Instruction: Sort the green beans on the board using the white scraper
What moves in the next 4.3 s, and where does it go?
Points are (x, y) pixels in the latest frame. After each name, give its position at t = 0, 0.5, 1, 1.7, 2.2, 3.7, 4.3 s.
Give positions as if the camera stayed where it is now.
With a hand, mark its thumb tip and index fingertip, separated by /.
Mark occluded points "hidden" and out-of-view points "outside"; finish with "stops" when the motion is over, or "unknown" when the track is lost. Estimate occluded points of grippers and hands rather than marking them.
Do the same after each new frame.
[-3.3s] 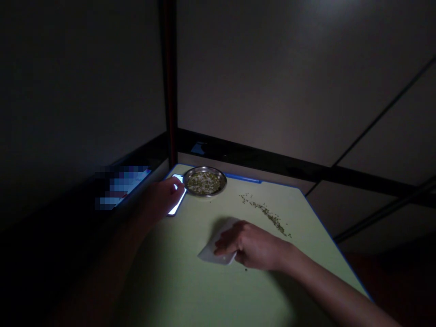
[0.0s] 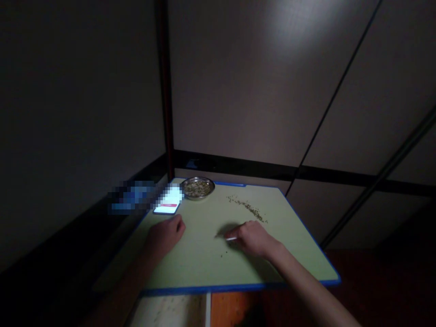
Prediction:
white plastic scraper: (232, 238) (235, 266) (239, 268) (244, 270) (248, 264) (283, 214) (265, 206)
right hand: (239, 241)/(226, 240) (249, 271)/(230, 272) unknown

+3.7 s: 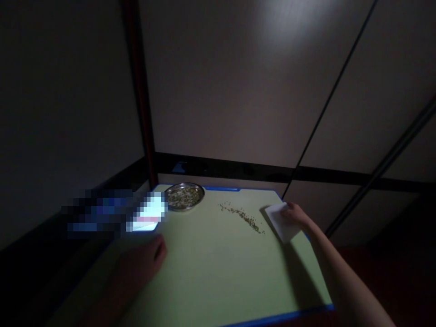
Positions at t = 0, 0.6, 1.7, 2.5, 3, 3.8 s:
white plastic scraper: (282, 222) (261, 213) (281, 222) (272, 242) (276, 257) (242, 243)
right hand: (282, 212)/(281, 206) (260, 206)/(260, 199) (279, 212)/(278, 205) (267, 233)/(263, 233) (271, 245)/(268, 236) (242, 234)/(241, 224)

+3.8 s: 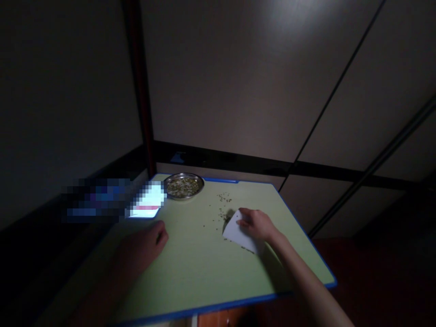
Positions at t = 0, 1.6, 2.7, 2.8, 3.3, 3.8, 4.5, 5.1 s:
white plastic scraper: (240, 232) (267, 262) (230, 254) (230, 260) (232, 279) (234, 280) (243, 269) (240, 278)
right hand: (240, 224)/(239, 214) (267, 249)/(260, 236) (226, 245)/(223, 235) (223, 250)/(220, 238) (221, 269)/(215, 251) (224, 270)/(217, 252) (239, 256)/(233, 241) (232, 268)/(225, 252)

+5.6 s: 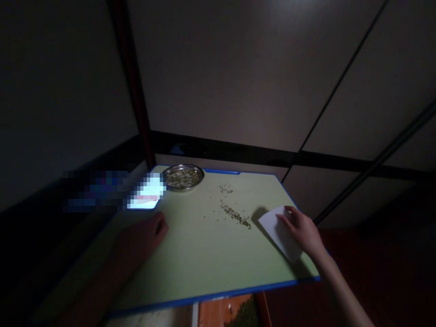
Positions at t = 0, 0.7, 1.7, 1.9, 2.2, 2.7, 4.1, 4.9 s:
white plastic scraper: (280, 233) (252, 215) (213, 221) (220, 219) (235, 214) (201, 214) (242, 228) (201, 203)
left hand: (165, 223)/(161, 229) (164, 224)/(161, 230) (163, 223)/(161, 228) (161, 222)/(160, 228) (151, 217)/(151, 222) (150, 217)/(151, 223) (153, 216)/(153, 220) (138, 215)/(140, 220)
right hand: (281, 215)/(284, 210) (255, 203)/(260, 205) (216, 206)/(222, 206) (224, 204)/(229, 204) (237, 199)/(242, 200) (204, 198)/(209, 198) (249, 213)/(251, 214) (207, 195)/(208, 193)

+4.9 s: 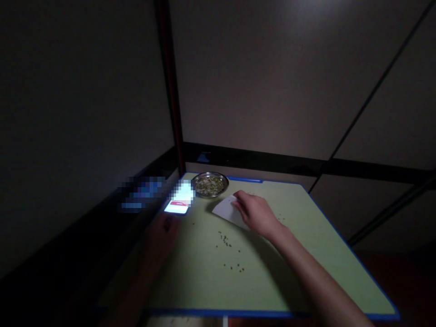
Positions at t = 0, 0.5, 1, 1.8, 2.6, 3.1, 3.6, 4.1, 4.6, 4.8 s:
white plastic scraper: (230, 211) (228, 227) (227, 246) (264, 239) (254, 266) (268, 282) (274, 287) (310, 232) (284, 226) (267, 221)
left hand: (175, 218)/(176, 222) (171, 216)/(171, 219) (176, 218)/(175, 221) (179, 219)/(179, 221) (181, 219)/(180, 221) stops

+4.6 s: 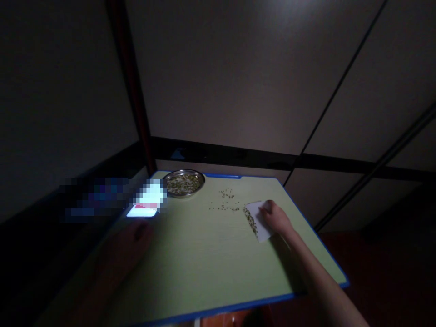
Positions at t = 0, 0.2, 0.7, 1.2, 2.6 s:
white plastic scraper: (260, 220) (244, 217) (252, 216) (232, 219) (228, 214)
right hand: (263, 210)/(266, 206) (246, 207)/(250, 204) (257, 204)/(261, 198) (238, 206)/(244, 196) (238, 202)/(237, 195)

